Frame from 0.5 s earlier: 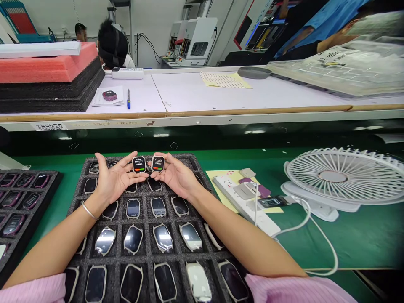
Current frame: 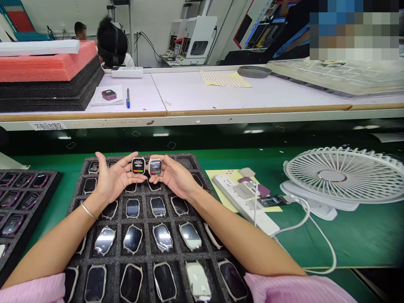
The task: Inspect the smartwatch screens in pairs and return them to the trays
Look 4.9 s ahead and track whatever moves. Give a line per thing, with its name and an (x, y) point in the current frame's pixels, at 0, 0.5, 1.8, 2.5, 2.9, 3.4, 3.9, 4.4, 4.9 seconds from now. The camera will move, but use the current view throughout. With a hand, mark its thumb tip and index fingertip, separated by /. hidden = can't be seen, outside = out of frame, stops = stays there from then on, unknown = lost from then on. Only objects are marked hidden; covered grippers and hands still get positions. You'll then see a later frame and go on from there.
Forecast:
silver square smartwatch: (138, 166) (138, 165) (141, 172) (141, 173) (140, 150) hidden hidden (140, 156) (139, 179)
silver square smartwatch: (155, 167) (155, 166) (158, 169) (158, 169) (164, 148) hidden hidden (169, 155) (158, 178)
left hand: (95, 151)/(139, 153) (138, 165)/(139, 154) (143, 174)/(142, 164) (139, 176)/(141, 164) (136, 146)/(140, 136) unknown
right hand: (162, 154)/(151, 158) (157, 166)/(151, 158) (153, 173)/(152, 162) (156, 172)/(153, 162) (170, 133)/(158, 134) unknown

